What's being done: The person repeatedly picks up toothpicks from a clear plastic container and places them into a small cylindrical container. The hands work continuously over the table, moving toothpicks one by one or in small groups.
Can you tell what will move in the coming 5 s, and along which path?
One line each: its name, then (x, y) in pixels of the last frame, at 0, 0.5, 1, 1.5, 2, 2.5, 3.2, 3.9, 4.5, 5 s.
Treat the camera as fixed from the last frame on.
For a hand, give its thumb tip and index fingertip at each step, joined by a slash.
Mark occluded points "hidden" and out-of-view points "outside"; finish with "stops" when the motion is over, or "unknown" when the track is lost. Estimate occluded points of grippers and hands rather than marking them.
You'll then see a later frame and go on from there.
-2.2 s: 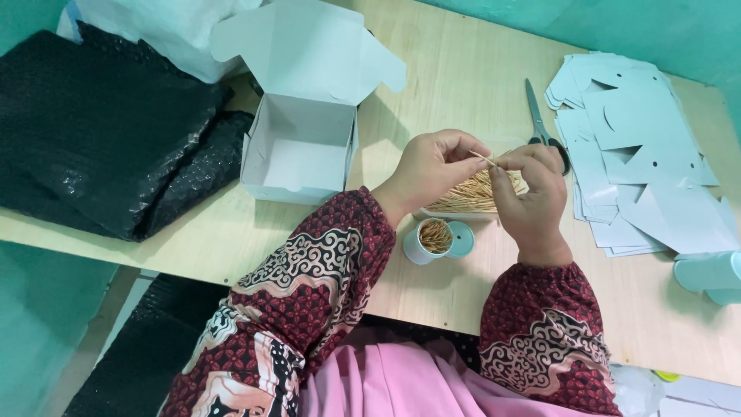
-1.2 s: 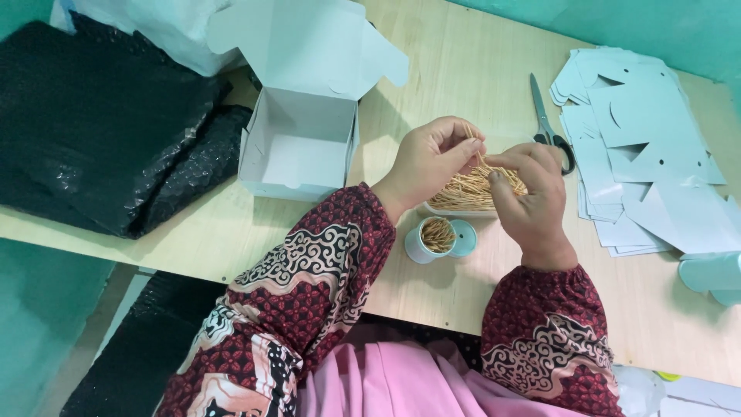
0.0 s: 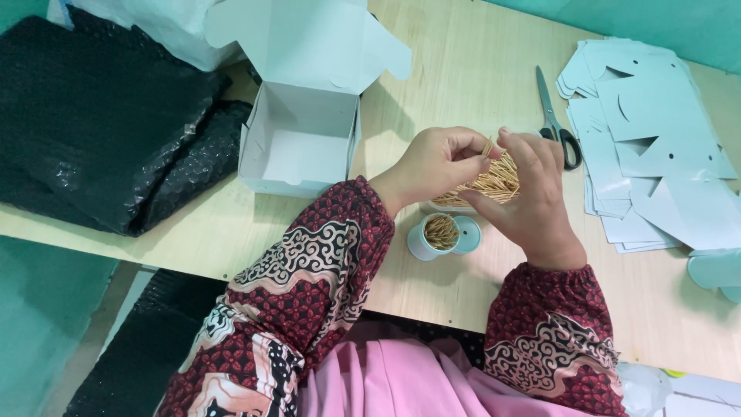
small bunch of wooden toothpicks: (486, 151) (488, 155) (488, 167) (474, 213) (449, 224) (440, 233) hidden hidden hidden hidden
left hand: (487, 160)/(497, 156) (489, 168)/(499, 166) (487, 180)/(500, 176) (448, 216)/(468, 219) (434, 214)/(454, 223) (437, 200)/(452, 208) (436, 200)/(451, 206) (478, 167)/(491, 171) (470, 176)/(463, 184) (478, 177)/(471, 176)
right hand: (460, 189)/(501, 131) (459, 192)/(494, 139) (491, 170)/(497, 160) (474, 210)/(484, 216) (456, 223)/(462, 224) (445, 231)/(444, 228) (447, 230)/(441, 232) (501, 175)/(493, 170) (480, 193)/(490, 186) (486, 191)/(493, 188)

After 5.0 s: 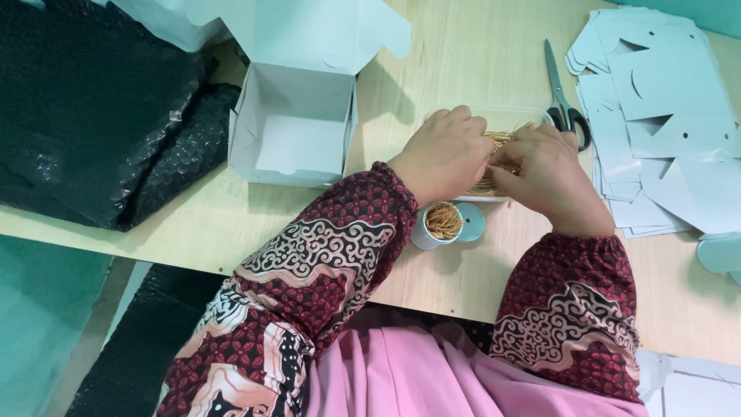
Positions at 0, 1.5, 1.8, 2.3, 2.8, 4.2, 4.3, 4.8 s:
small bunch of wooden toothpicks: hidden hidden hidden (502, 154) (494, 157) (511, 138) (509, 138) (518, 144)
left hand: (484, 158)/(476, 157) (488, 158)/(483, 151) (487, 158)/(484, 154) (493, 154)/(480, 161) (488, 157)/(481, 162) (508, 140)/(515, 139) (508, 141)/(515, 138) (512, 144)/(526, 138)
right hand: (492, 173)/(499, 169) (513, 155)/(513, 159) (512, 157)/(511, 158) (514, 156)/(513, 156) (510, 156)/(510, 157) (509, 142)/(511, 148) (507, 143)/(511, 149) (527, 146)/(524, 154)

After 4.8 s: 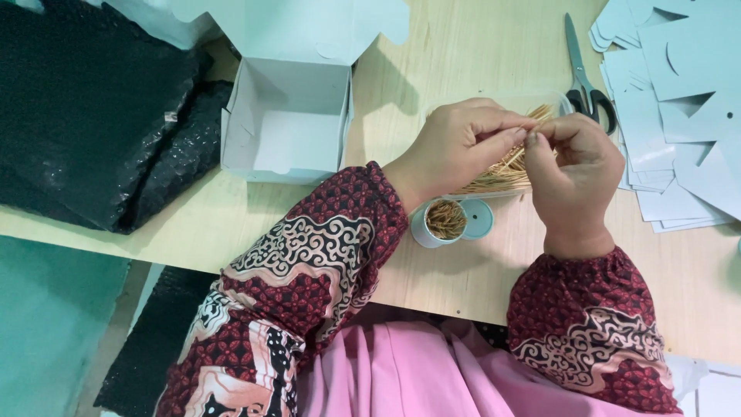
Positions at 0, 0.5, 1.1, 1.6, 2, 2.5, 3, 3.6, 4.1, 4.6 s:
small bunch of wooden toothpicks: (528, 132) (521, 137) (519, 145) (520, 142) (530, 156) (455, 221) (439, 218) hidden hidden hidden
left hand: (520, 133)/(536, 126) (514, 146)/(485, 162) (515, 148)/(514, 158) (518, 148)/(517, 158) (523, 167)/(525, 169) (457, 218)/(442, 221) (436, 183)/(439, 181) (425, 156)/(412, 168) (462, 139)/(453, 153) (462, 142)/(452, 154)
right hand: (538, 133)/(535, 143) (536, 131)/(534, 139) (479, 160)/(556, 92) (529, 149)/(555, 100) (542, 149)/(544, 152) (461, 218)/(464, 213) (445, 220)/(451, 219) (489, 149)/(487, 138) (471, 165)/(479, 157) (469, 165)/(478, 155)

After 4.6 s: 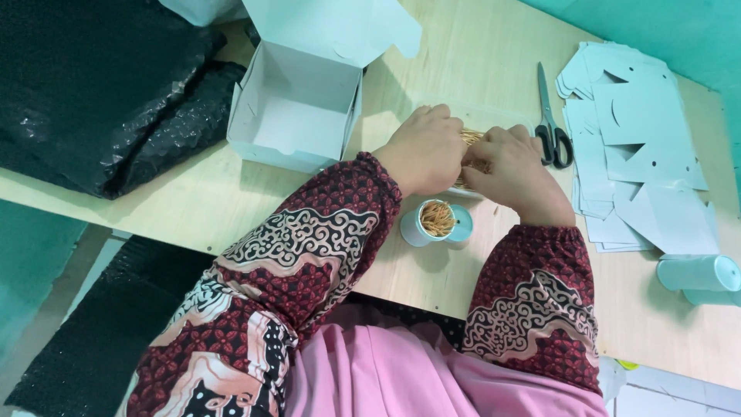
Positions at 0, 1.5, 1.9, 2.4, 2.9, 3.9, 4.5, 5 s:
small bunch of wooden toothpicks: hidden hidden (476, 149) (499, 135) (487, 144) (484, 140) (494, 135) (492, 136)
left hand: (457, 151)/(446, 162) (460, 153)/(458, 159) (463, 151)/(463, 150) (480, 138)/(488, 127) (493, 150)/(505, 140) (483, 144)/(492, 139) (481, 141)/(489, 140) (487, 134)/(486, 143)
right hand: (460, 173)/(467, 166) (469, 175)/(467, 174) (481, 154)/(479, 153) (516, 132)/(513, 142) (495, 139)/(496, 140) (491, 138)/(488, 135) (506, 135)/(511, 119) (492, 137)/(501, 140)

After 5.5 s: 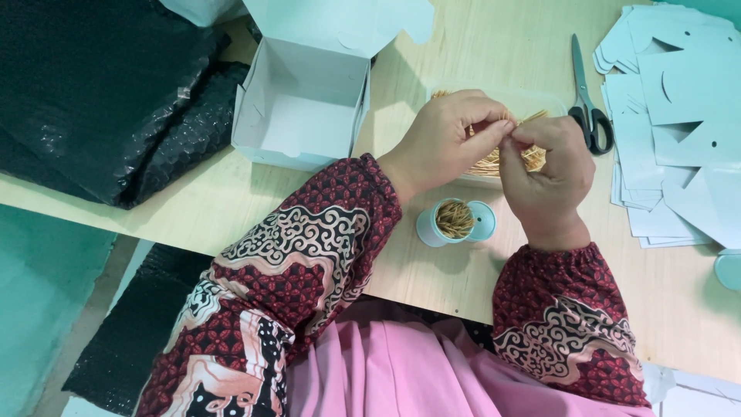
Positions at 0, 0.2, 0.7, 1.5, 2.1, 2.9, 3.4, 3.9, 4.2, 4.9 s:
small bunch of wooden toothpicks: (509, 124) (505, 122) (506, 132) (506, 137) (506, 140) hidden hidden hidden (509, 133) (509, 136)
left hand: (508, 120)/(510, 132) (504, 121)/(502, 132) (503, 138)/(501, 146) (504, 150)/(498, 156) (504, 152)/(496, 160) (504, 156)/(494, 162) (504, 157)/(492, 159) (505, 156)/(492, 160) (506, 148)/(497, 154) (506, 149)/(503, 151)
right hand: (509, 126)/(515, 138) (479, 133)/(531, 96) (459, 150)/(523, 89) (471, 144)/(506, 95) (474, 145)/(502, 101) (470, 146)/(495, 104) (473, 146)/(491, 104) (471, 145)/(489, 104) (479, 139)/(507, 102) (470, 143)/(512, 104)

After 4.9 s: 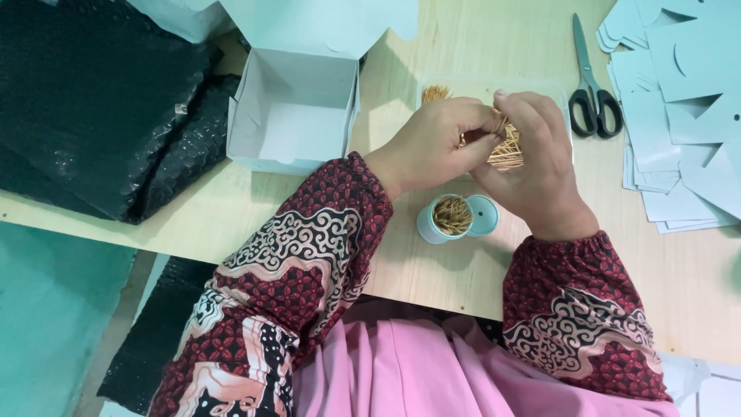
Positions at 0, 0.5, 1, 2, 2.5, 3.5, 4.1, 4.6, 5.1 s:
small bunch of wooden toothpicks: (500, 125) (507, 126) (493, 147) (461, 196) (445, 211) hidden hidden hidden hidden
left hand: (497, 138)/(495, 141) (499, 134)/(500, 137) (495, 145)/(490, 149) (450, 192)/(446, 203) (434, 167)/(451, 177) (460, 165)/(442, 160) (464, 172)/(444, 163) (464, 170)/(448, 164) (466, 176)/(449, 168)
right hand: (462, 135)/(499, 92) (507, 141)/(513, 94) (498, 141)/(504, 140) (467, 190)/(474, 191) (446, 203)/(449, 212) (474, 146)/(487, 156) (466, 156)/(462, 142) (466, 152)/(492, 161) (470, 159)/(486, 163)

